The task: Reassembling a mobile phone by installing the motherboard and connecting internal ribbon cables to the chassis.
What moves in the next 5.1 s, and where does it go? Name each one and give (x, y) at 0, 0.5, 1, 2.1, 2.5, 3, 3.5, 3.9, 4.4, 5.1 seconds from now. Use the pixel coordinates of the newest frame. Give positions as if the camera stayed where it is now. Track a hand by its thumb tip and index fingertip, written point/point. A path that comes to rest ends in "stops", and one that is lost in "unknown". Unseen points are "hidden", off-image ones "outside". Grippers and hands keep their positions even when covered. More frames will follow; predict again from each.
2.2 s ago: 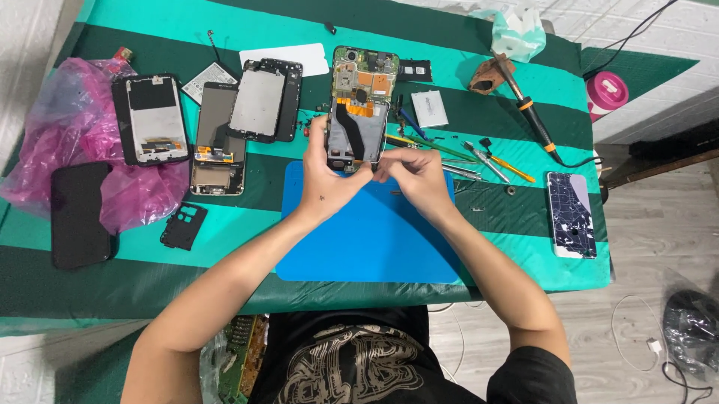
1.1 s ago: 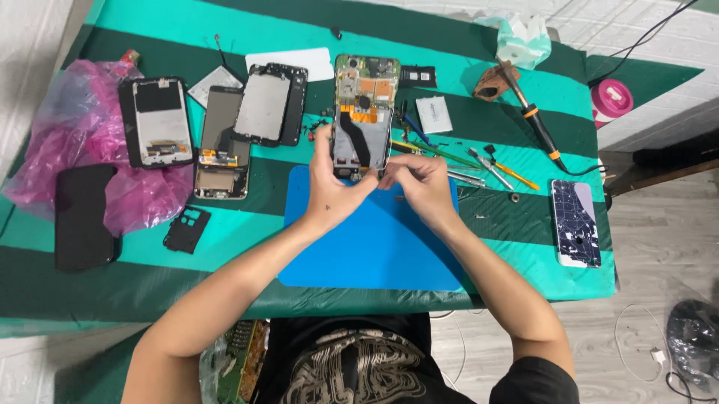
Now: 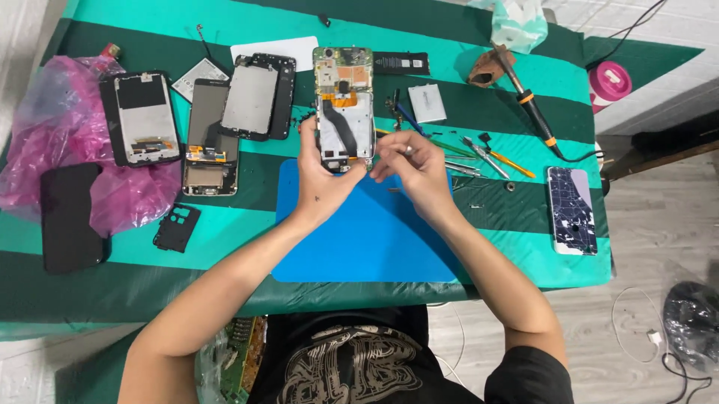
opened phone chassis with green motherboard: (345, 109) (352, 113) (353, 111) (354, 114) (356, 114) (354, 113) (360, 119) (361, 119) (362, 117) (371, 124)
left hand: (359, 159)/(336, 114) (365, 166)/(338, 120) (366, 162)/(337, 118) (370, 165)/(339, 125) (371, 165)/(339, 122) (367, 165)/(336, 118) (372, 173)/(342, 123) (372, 172)/(341, 123) (376, 172)/(339, 120) (381, 175)/(349, 123)
right hand: (384, 151)/(377, 142) (378, 151)/(378, 146) (376, 154)/(377, 148) (373, 158)/(375, 149) (374, 158)/(375, 149) (374, 160)/(376, 145) (376, 163)/(376, 147) (377, 163)/(377, 145) (380, 156)/(380, 143) (391, 145)/(386, 141)

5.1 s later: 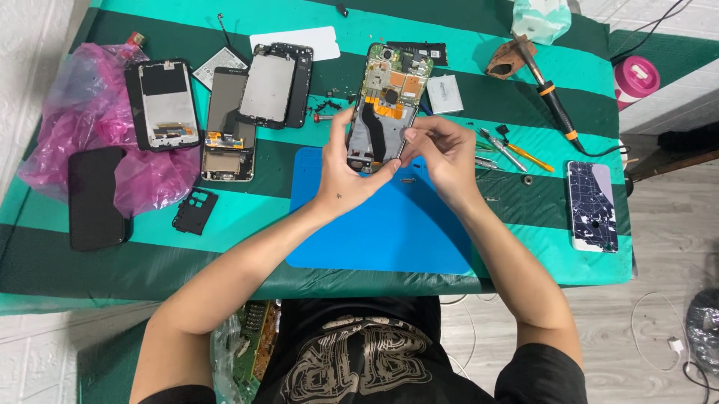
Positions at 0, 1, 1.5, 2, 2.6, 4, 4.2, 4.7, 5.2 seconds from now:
opened phone chassis with green motherboard: (388, 109) (394, 112) (397, 114) (374, 133) (370, 141) (372, 152) (370, 154) (378, 183) (369, 165)
left hand: (396, 160)/(366, 106) (395, 162)/(374, 108) (395, 162)/(376, 108) (379, 151)/(338, 98) (384, 163)/(338, 111) (390, 163)/(353, 137) (387, 161)/(350, 144) (388, 184)/(385, 159) (363, 170)/(380, 135)
right hand: (407, 131)/(402, 127) (419, 120)/(418, 109) (423, 122)/(425, 115) (391, 154)/(397, 155) (391, 166)/(399, 161) (396, 162)/(399, 161) (395, 161)/(399, 160) stops

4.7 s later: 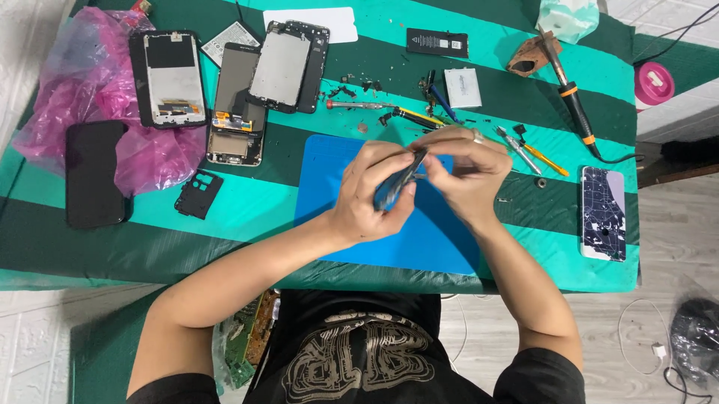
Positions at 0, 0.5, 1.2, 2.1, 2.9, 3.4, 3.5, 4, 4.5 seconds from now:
opened phone chassis with green motherboard: (399, 180) (390, 160) (388, 161) (396, 167) (395, 165) (393, 165) (393, 165) (396, 171) (395, 177)
left hand: (410, 182)/(411, 155) (387, 166)/(407, 129) (381, 168)/(404, 133) (396, 177)/(420, 141) (394, 173)/(418, 137) (390, 171)/(413, 132) (390, 172)/(414, 133) (397, 179)/(420, 140) (400, 184)/(422, 144)
right hand: (418, 152)/(423, 150) (415, 152)/(420, 152) (410, 157)/(417, 159) (413, 163)/(423, 169) (414, 161)/(422, 166) (417, 158)/(418, 164) (417, 160)/(422, 163) (419, 164)/(424, 151) (415, 162)/(421, 150)

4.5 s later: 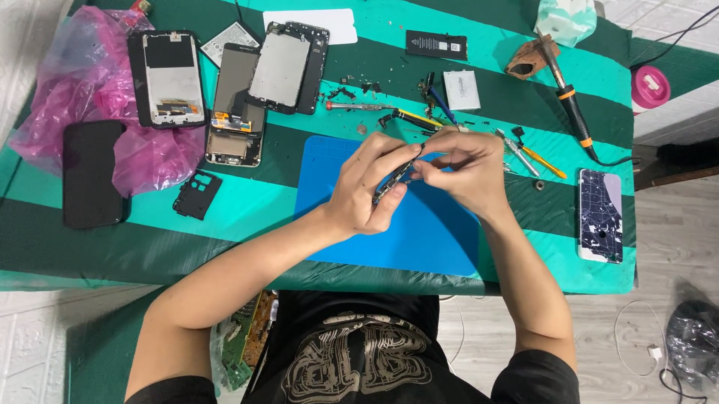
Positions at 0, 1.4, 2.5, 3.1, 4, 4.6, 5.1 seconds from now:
opened phone chassis with green motherboard: (394, 178) (392, 153) (402, 155) (399, 152) (409, 163) (407, 169) (417, 160)
left hand: (399, 185)/(422, 146) (394, 148)/(409, 115) (413, 151)/(422, 138) (415, 149)/(418, 122) (418, 158)/(421, 146) (418, 161)/(420, 157) (413, 156)/(422, 159)
right hand: (414, 163)/(420, 152) (415, 162)/(423, 135) (419, 154)/(420, 154) (420, 153)/(426, 156) (420, 160)/(425, 172) (419, 166)/(423, 180) (420, 164)/(424, 172)

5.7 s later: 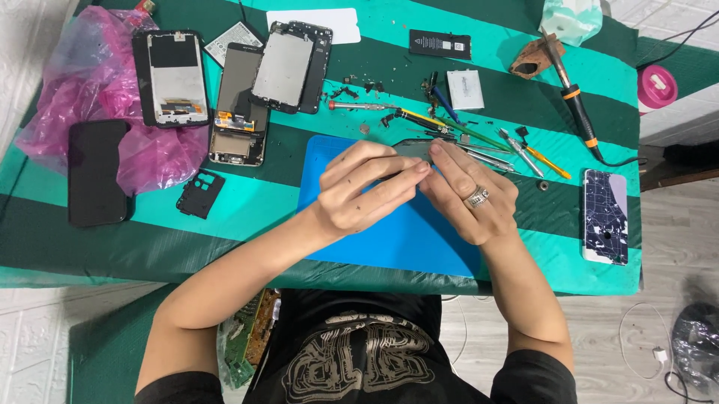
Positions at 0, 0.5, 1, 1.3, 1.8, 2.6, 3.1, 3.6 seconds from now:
left hand: (414, 169)/(432, 169) (410, 164)/(431, 165) (411, 159)/(431, 160) (411, 159)/(427, 158) (414, 162)/(430, 164) (411, 159)/(429, 161) (411, 160)/(424, 165) (412, 158)/(420, 158)

